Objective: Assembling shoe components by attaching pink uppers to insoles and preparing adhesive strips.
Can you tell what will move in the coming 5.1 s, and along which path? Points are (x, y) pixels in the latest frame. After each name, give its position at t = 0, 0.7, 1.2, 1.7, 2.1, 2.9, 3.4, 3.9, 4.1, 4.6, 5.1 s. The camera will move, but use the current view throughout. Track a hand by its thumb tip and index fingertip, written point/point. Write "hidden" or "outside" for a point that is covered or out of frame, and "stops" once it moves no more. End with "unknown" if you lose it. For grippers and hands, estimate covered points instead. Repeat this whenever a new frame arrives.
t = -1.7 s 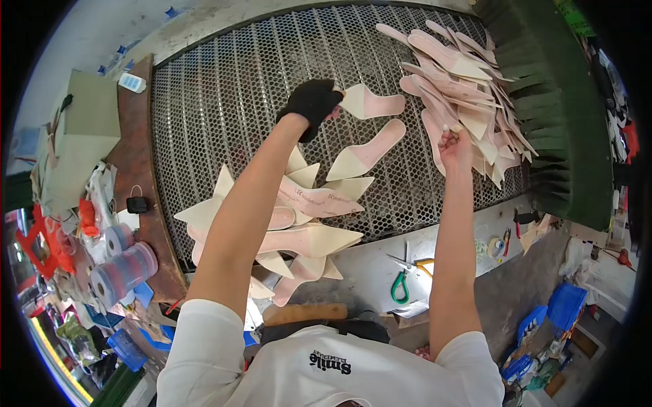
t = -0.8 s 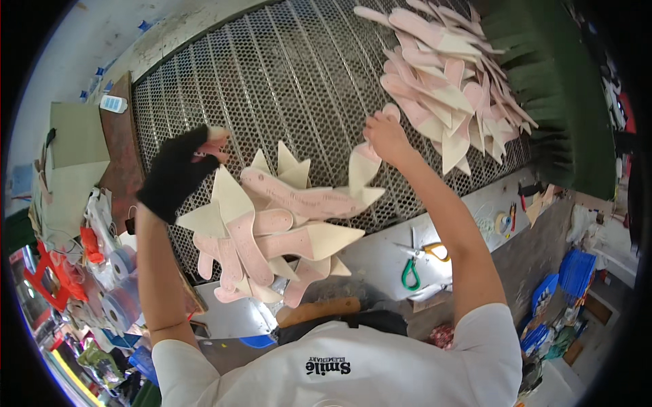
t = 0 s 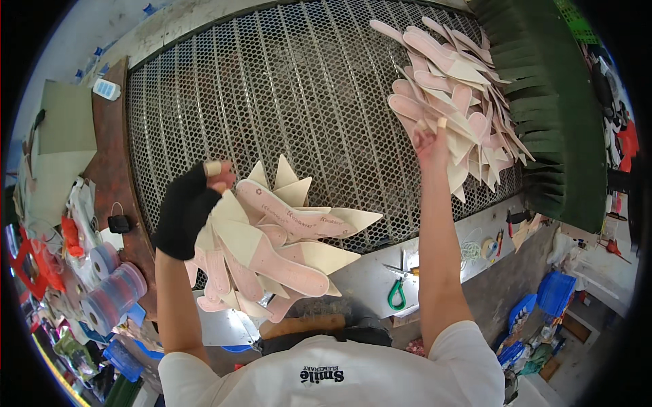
silver strip with white backing: hidden hidden hidden hidden (416, 298) (344, 359) (313, 370) (322, 368) (328, 365) (334, 357) (327, 354)
scissors with green and yellow handles: (401, 280) (401, 280) (401, 280) (401, 280) (401, 280) (401, 280) (401, 280) (401, 280) (401, 280) (414, 263) (352, 341)
left hand: (219, 187)/(223, 168) (192, 297)/(192, 285) (236, 360)/(230, 339) (303, 370)/(301, 362) (319, 359)/(321, 356) (292, 371)/(294, 365) (288, 368)/(279, 365) (303, 373)/(305, 363) (317, 361)/(316, 349) (312, 351)/(312, 346) (308, 346)/(310, 342)
right hand: (439, 124)/(429, 127) (393, 243)/(389, 237) (462, 309)/(468, 302) (411, 303)/(416, 300) (411, 302)/(414, 302) (414, 341)/(414, 336) (372, 326)/(372, 321) (323, 363)/(319, 360) (321, 359)/(315, 353) (416, 270)/(426, 262) (352, 345)/(354, 338)

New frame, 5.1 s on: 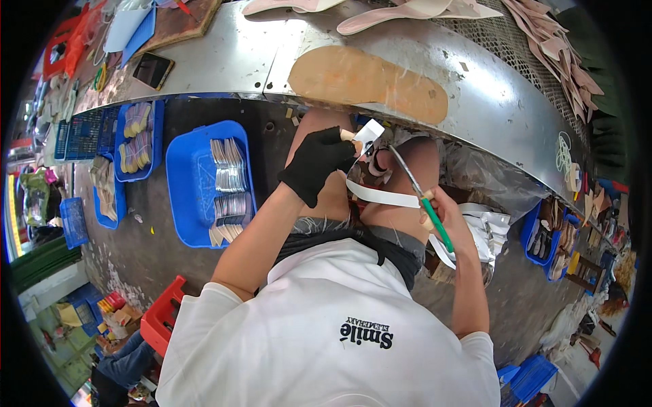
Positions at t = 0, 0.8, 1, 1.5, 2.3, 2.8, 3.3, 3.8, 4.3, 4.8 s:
pink and cream pointed insole: (402, 12) (402, 12) (402, 12) (402, 12) (418, 5) (370, 32) outside (356, 60) (374, 75) (367, 73)
silver strip with white backing: (377, 196) (401, 182) (337, 84) (181, 151) (367, 153) (439, 135) (451, 111) (407, 138) (412, 132) (385, 117)
scissors with green and yellow handles: (424, 201) (495, 111) (502, 108) stops
left hand: (357, 146)/(360, 147) (352, 122)/(358, 121) (250, 3)/outside unknown
right hand: (415, 219)/(423, 205) (491, 126)/(507, 115) (355, 190)/(361, 129) (326, 238)/(325, 233) (446, 99)/(438, 93) (454, 21)/(442, 24) (470, 38)/(458, 36) (417, 100)/(415, 93) (452, 68)/(449, 64) (374, 51)/(375, 45)

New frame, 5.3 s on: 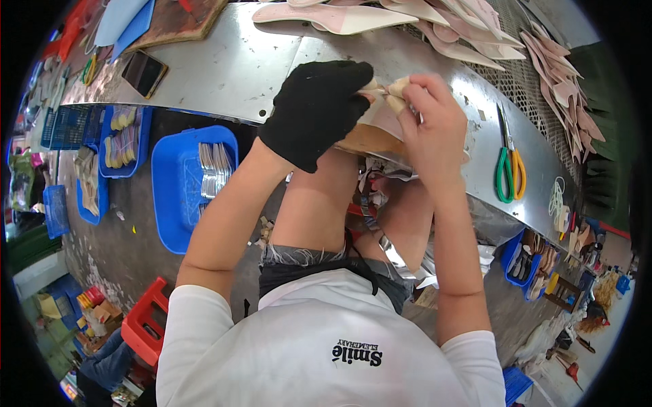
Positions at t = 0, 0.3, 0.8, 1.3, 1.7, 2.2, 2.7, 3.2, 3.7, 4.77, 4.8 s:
pink and cream pointed insole: (379, 115) (395, 120) (403, 125) (404, 133) (431, 149) (442, 152) (417, 210) (379, 258) (401, 209) (367, 196) (367, 197)
silver strip with white backing: (387, 244) (387, 239) (399, 245) (394, 239) (409, 238) (430, 255) (412, 279) (441, 263) (436, 179) (410, 180) (407, 178)
left hand: (369, 100)/(363, 78) (371, 99)/(386, 80) (374, 104)/(386, 97) (385, 112)/(395, 108) (410, 123)/(425, 113) (430, 149)/(433, 133) (387, 212)/(378, 186) (373, 244)/(355, 244) (411, 152)/(415, 132) (377, 131)/(391, 138) (373, 126)/(387, 137)
right hand: (400, 101)/(403, 91) (405, 99)/(404, 89) (421, 117)/(428, 113) (430, 127)/(430, 123) (439, 142)/(440, 134) (457, 164)/(464, 159) (441, 205)/(450, 192) (483, 231)/(475, 227) (418, 201)/(426, 206) (415, 189)/(412, 177) (411, 187)/(409, 177)

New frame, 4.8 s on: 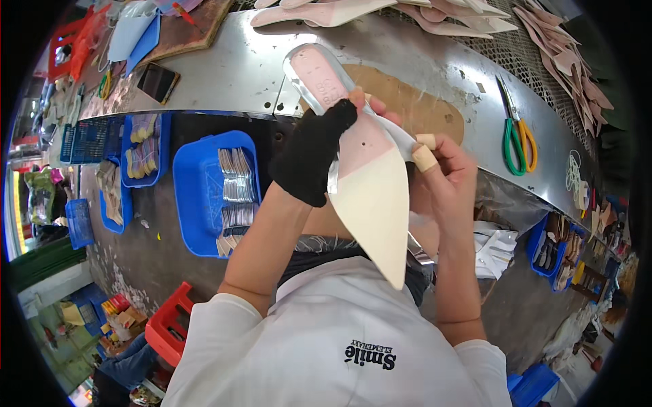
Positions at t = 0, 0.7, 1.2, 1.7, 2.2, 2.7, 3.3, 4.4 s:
pink and cream pointed insole: (359, 158) (419, 210) (356, 147) (372, 147) (410, 162) (421, 174) (421, 202) (438, 154)
silver strip with white backing: (400, 140) (409, 222) (378, 103) (398, 233) (408, 239) (420, 245) stops
scissors with green and yellow handles: (515, 132) (513, 129) (425, 211) (438, 188) (485, 115) stops
left hand: (360, 95)/(380, 108) (340, 113)/(389, 119) (311, 88)/(350, 95) (334, 90)/(370, 101) (400, 111)/(408, 120) (407, 140)/(400, 144) (425, 172)/(403, 167) (411, 128)/(407, 103)
right hand: (411, 155)/(409, 147) (525, 147)/(534, 139) (397, 249)/(419, 217) (417, 198)/(437, 195) (412, 152)/(414, 161) (427, 150)/(438, 160) (447, 111)/(447, 127) (450, 93)/(464, 62)

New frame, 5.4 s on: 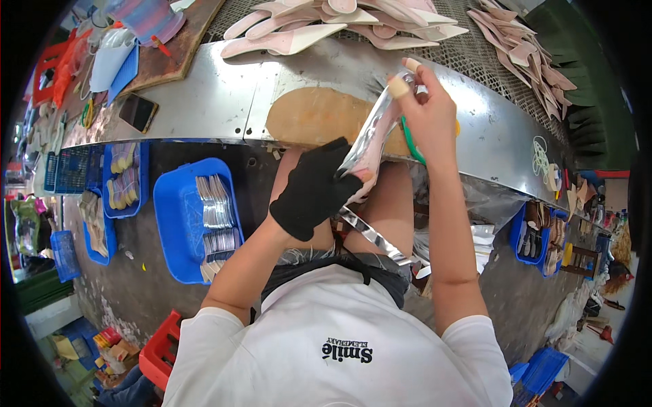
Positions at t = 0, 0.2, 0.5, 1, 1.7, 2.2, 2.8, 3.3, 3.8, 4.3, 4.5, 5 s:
pink and cream pointed insole: (387, 8) (387, 8) (387, 8) (387, 8) (387, 8) (387, 8) (387, 8) (387, 8) (387, 8) outside outside (190, 48)
pink and cream pointed insole: (372, 142) (366, 154) (358, 160) (345, 134) (497, 119) stops
silver strip with white backing: (373, 236) (373, 236) (373, 236) (373, 236) (361, 216) (356, 215) (193, 158) (232, 179) (324, 184) (359, 189) (354, 193) (349, 181)
left hand: (362, 177)/(357, 160) (356, 189)/(359, 161) (339, 192)/(341, 168) (341, 140)/(344, 130) (335, 149)/(352, 136) (333, 166)/(339, 170) (63, 77)/(68, 73) (120, 68)/(138, 62) (345, 15)/(335, 7) outside outside (170, 88)/(152, 83)
right hand: (380, 93)/(402, 69) (387, 87)/(405, 70) (405, 77)/(401, 89) (368, 153)/(367, 160) (498, 135)/(503, 127) (369, 138)/(352, 131) (312, 225)/(310, 229) (381, 232)/(379, 209) (431, 122)/(422, 122) (413, 106)/(409, 106) (428, 99)/(426, 104) (421, 109)/(415, 109)

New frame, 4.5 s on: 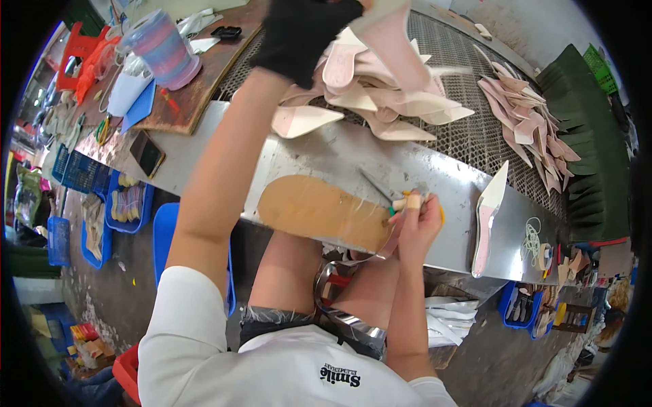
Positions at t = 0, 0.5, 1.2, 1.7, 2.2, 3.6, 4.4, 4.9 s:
pink and cream pointed insole: (387, 33) (165, 200) (160, 204) (275, 217) (268, 221) (275, 222) (298, 224) (317, 240)
silver strip with white backing: (326, 285) (323, 276) (342, 273) (319, 273) (295, 285) (292, 283) (311, 280) (339, 279)
left hand: (363, 5)/outside (162, 188)/(147, 174) (147, 188)/(143, 175) (247, 188)/(242, 167) (280, 191)/(278, 171) (282, 196)/(292, 188) (300, 197)/(311, 187) (323, 216)/(335, 205)
right hand: (412, 196)/(410, 201) (398, 217)/(393, 214) (441, 153)/(428, 146) (357, 233)/(358, 223) (327, 205)/(328, 197) (322, 207)/(323, 200) (349, 220)/(350, 212) (373, 231)/(374, 225)

